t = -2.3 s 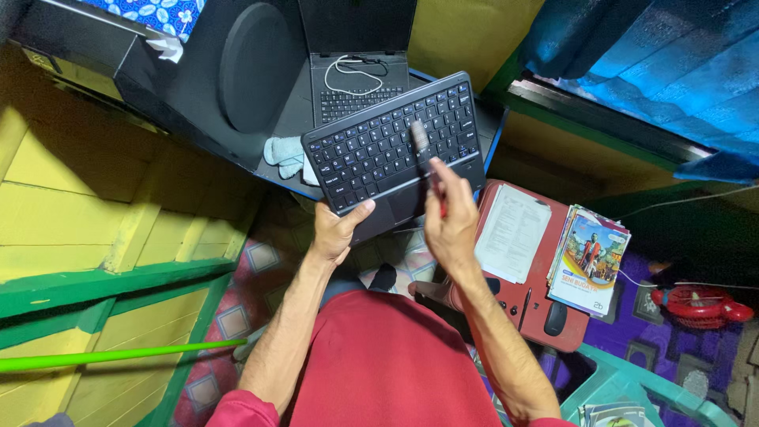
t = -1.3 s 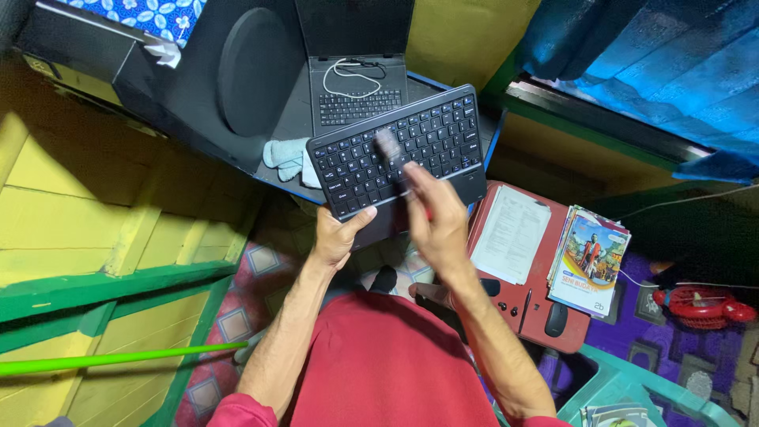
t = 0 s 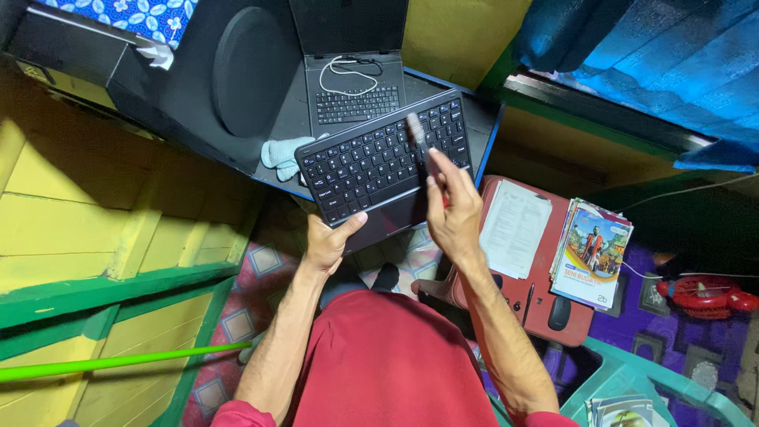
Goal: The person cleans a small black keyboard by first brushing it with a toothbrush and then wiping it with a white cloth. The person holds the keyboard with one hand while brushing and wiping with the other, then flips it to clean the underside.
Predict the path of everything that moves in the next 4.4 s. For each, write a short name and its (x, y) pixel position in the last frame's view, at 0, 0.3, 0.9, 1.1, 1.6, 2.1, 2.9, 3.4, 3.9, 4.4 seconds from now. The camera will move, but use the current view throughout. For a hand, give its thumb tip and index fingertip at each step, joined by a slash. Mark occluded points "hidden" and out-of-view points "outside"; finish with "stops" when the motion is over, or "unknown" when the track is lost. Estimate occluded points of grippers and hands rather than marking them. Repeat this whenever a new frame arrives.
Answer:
small black keyboard with touchpad: (385, 173) (386, 173) (381, 149) (376, 150) (370, 149) (371, 138) (386, 148) (402, 202) (406, 218) (409, 224)
red and blue toothbrush: (429, 163) (458, 148) (404, 210) (463, 184) (474, 184) (384, 232) (415, 208) (393, 207) (391, 203) (424, 165)
left hand: (364, 218)/(361, 198) (364, 216)/(363, 200) (325, 180)/(344, 168) (341, 189)/(346, 171) (345, 196)/(343, 176) (310, 174)/(336, 155) (316, 174)/(339, 159) (366, 215)/(367, 200) (371, 224)/(373, 212) (374, 227)/(378, 214)
right hand: (433, 181)/(435, 152) (454, 169)/(460, 142) (409, 224)/(407, 201) (462, 200)/(465, 175) (470, 201)/(476, 176) (390, 250)/(383, 225) (422, 226)/(415, 198) (409, 227)/(396, 201) (404, 216)/(392, 194) (431, 178)/(427, 155)

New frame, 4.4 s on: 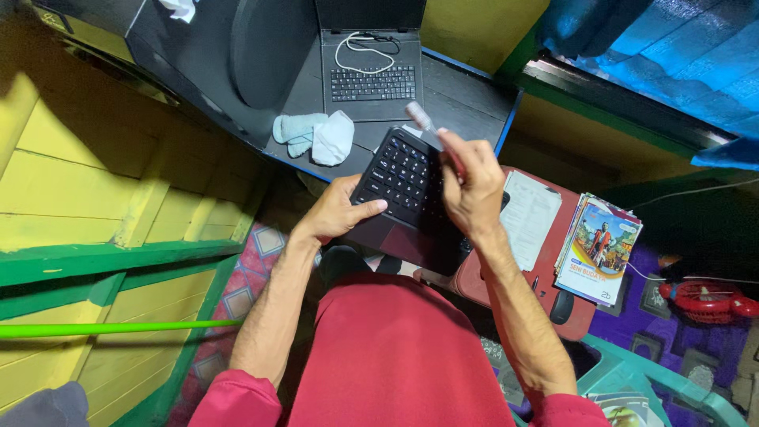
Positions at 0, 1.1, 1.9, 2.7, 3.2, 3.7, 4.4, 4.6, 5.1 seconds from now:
small black keyboard with touchpad: (420, 204) (424, 174) (403, 167) (404, 190) (389, 210) (387, 203) (393, 207) stops
red and blue toothbrush: (441, 141) (425, 158) (500, 151) (494, 163) (511, 163) (419, 183) (456, 171) (466, 169) (480, 168)
left hand: (385, 205)/(389, 193) (367, 175)/(378, 177) (332, 169)/(351, 169) (371, 161)/(355, 139) (382, 167)/(357, 172) (371, 160)/(355, 170) (379, 162)/(364, 172) stops
right hand: (447, 156)/(445, 131) (426, 177)/(430, 147) (479, 162)/(497, 151) (470, 179)/(470, 176) (503, 170)/(496, 161) (427, 201)/(420, 171) (460, 188)/(458, 154) (469, 189)/(471, 154) (483, 187)/(484, 152)

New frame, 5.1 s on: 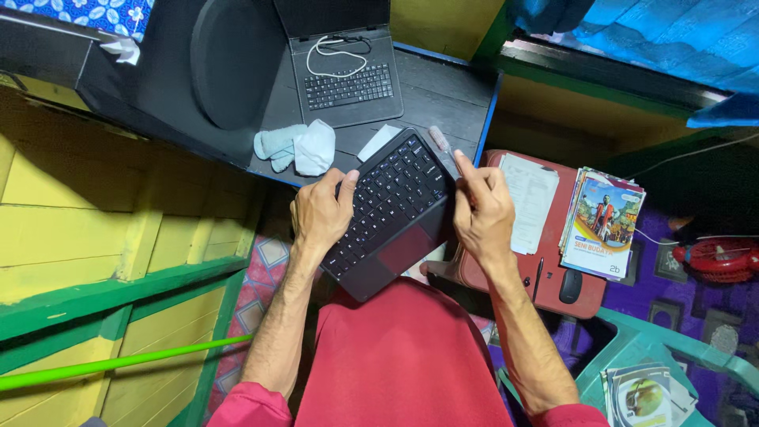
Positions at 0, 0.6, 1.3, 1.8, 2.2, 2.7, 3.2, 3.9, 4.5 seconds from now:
small black keyboard with touchpad: (382, 215) (378, 209) (372, 200) (370, 192) (370, 192) (368, 194) (364, 189) (364, 187) (366, 179)
red and blue toothbrush: (457, 170) (448, 164) (452, 176) (412, 200) (397, 208) (388, 208) (411, 209) (439, 185) (466, 193)
left hand: (353, 171)/(343, 185) (352, 171)/(341, 182) (335, 166)/(323, 181) (325, 159)/(318, 173) (327, 159)/(320, 174) (325, 162)/(319, 175) (317, 158)/(311, 175) (311, 160)/(309, 175) (302, 162)/(304, 183)
right hand: (463, 188)/(458, 153) (458, 183)/(452, 149) (460, 189)/(454, 160) (421, 216)/(407, 188) (410, 223)/(391, 195) (402, 226)/(384, 197) (420, 220)/(405, 196) (447, 199)/(437, 171) (437, 201)/(438, 191)

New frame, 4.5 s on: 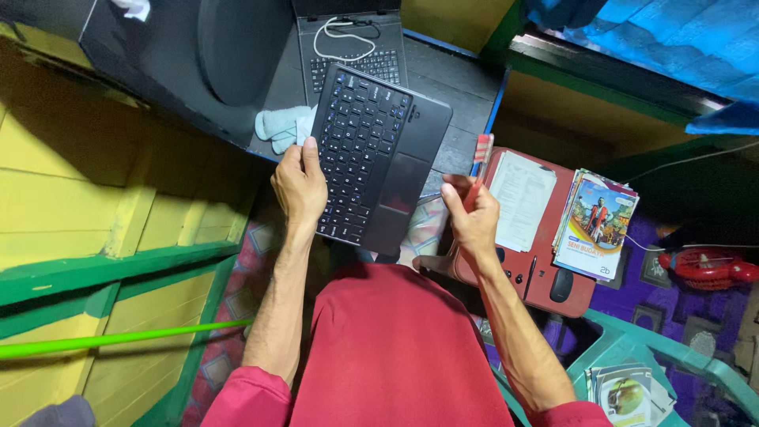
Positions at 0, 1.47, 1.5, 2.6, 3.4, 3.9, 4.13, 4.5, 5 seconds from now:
small black keyboard with touchpad: (374, 160) (339, 124) (339, 124) (364, 137) (288, 169) (295, 171) (305, 160) (321, 142) (354, 132)
red and blue toothbrush: (476, 179) (386, 176) (381, 187) (415, 173) (433, 156) (424, 155) stops
white wiping cloth: (382, 126) (382, 126) (382, 126) (382, 126) (382, 126) (380, 124) (379, 128) (395, 111) (373, 117)
left hand: (310, 139)/(310, 161) (284, 108)/(292, 122) (283, 108)/(292, 122) (316, 149)/(323, 131) (248, 178)/(256, 169) (259, 182)/(265, 173) (266, 171)/(273, 161) (279, 150)/(287, 140) (311, 136)/(322, 127)
right hand: (445, 187)/(446, 177) (395, 185)/(396, 177) (391, 193)/(392, 184) (397, 179)/(396, 183) (429, 154)/(441, 144) (370, 153)/(397, 117) (381, 146)/(380, 124) (415, 123)/(413, 115) (356, 172)/(381, 129)

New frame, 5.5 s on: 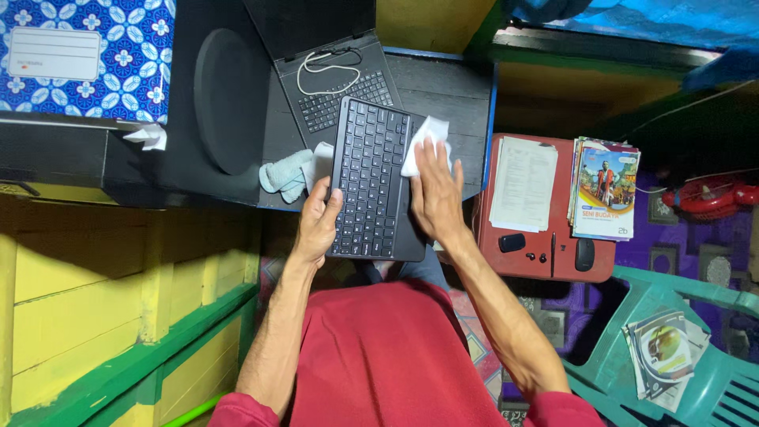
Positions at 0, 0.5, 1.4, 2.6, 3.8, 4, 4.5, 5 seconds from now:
small black keyboard with touchpad: (382, 181) (384, 180) (405, 171) (395, 188) (365, 210) (356, 205) (361, 143) (355, 146)
white wiping cloth: (427, 145) (431, 128) (412, 188) (380, 158) (433, 134) (441, 137) (449, 163) (413, 176)
left hand: (341, 190)/(348, 179) (343, 189)/(352, 178) (359, 176)/(373, 167) (374, 210)/(366, 178) (340, 222)/(343, 198) (324, 213)/(328, 197) (320, 171)/(327, 156) (315, 171)/(323, 157)
right hand: (415, 179)/(419, 145) (424, 161)/(426, 126) (397, 225)/(396, 187) (380, 197)/(364, 159) (471, 121)/(448, 110) (469, 124)/(451, 118) (458, 186)/(455, 148) (402, 212)/(402, 170)

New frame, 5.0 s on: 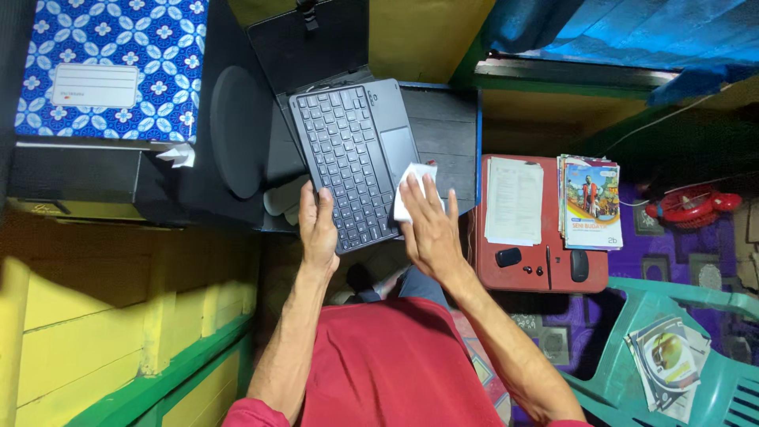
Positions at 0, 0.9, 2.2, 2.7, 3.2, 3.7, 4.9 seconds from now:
small black keyboard with touchpad: (361, 165) (362, 174) (363, 155) (369, 161) (379, 168) (405, 195) (400, 213)
white wiping cloth: (415, 191) (406, 188) (420, 199) (430, 199) (426, 180) (441, 134) (475, 164)
left hand: (324, 190)/(331, 177) (322, 198)/(328, 183) (329, 175)/(331, 166) (335, 185)/(339, 171) (342, 191)/(346, 179) (363, 211)/(368, 194) (358, 231)/(362, 216)
right hand: (407, 225)/(405, 185) (404, 223)/(395, 182) (412, 231)/(414, 192) (433, 211)/(433, 174) (427, 208)/(429, 171) (426, 169)/(434, 127) (458, 176)/(461, 170)

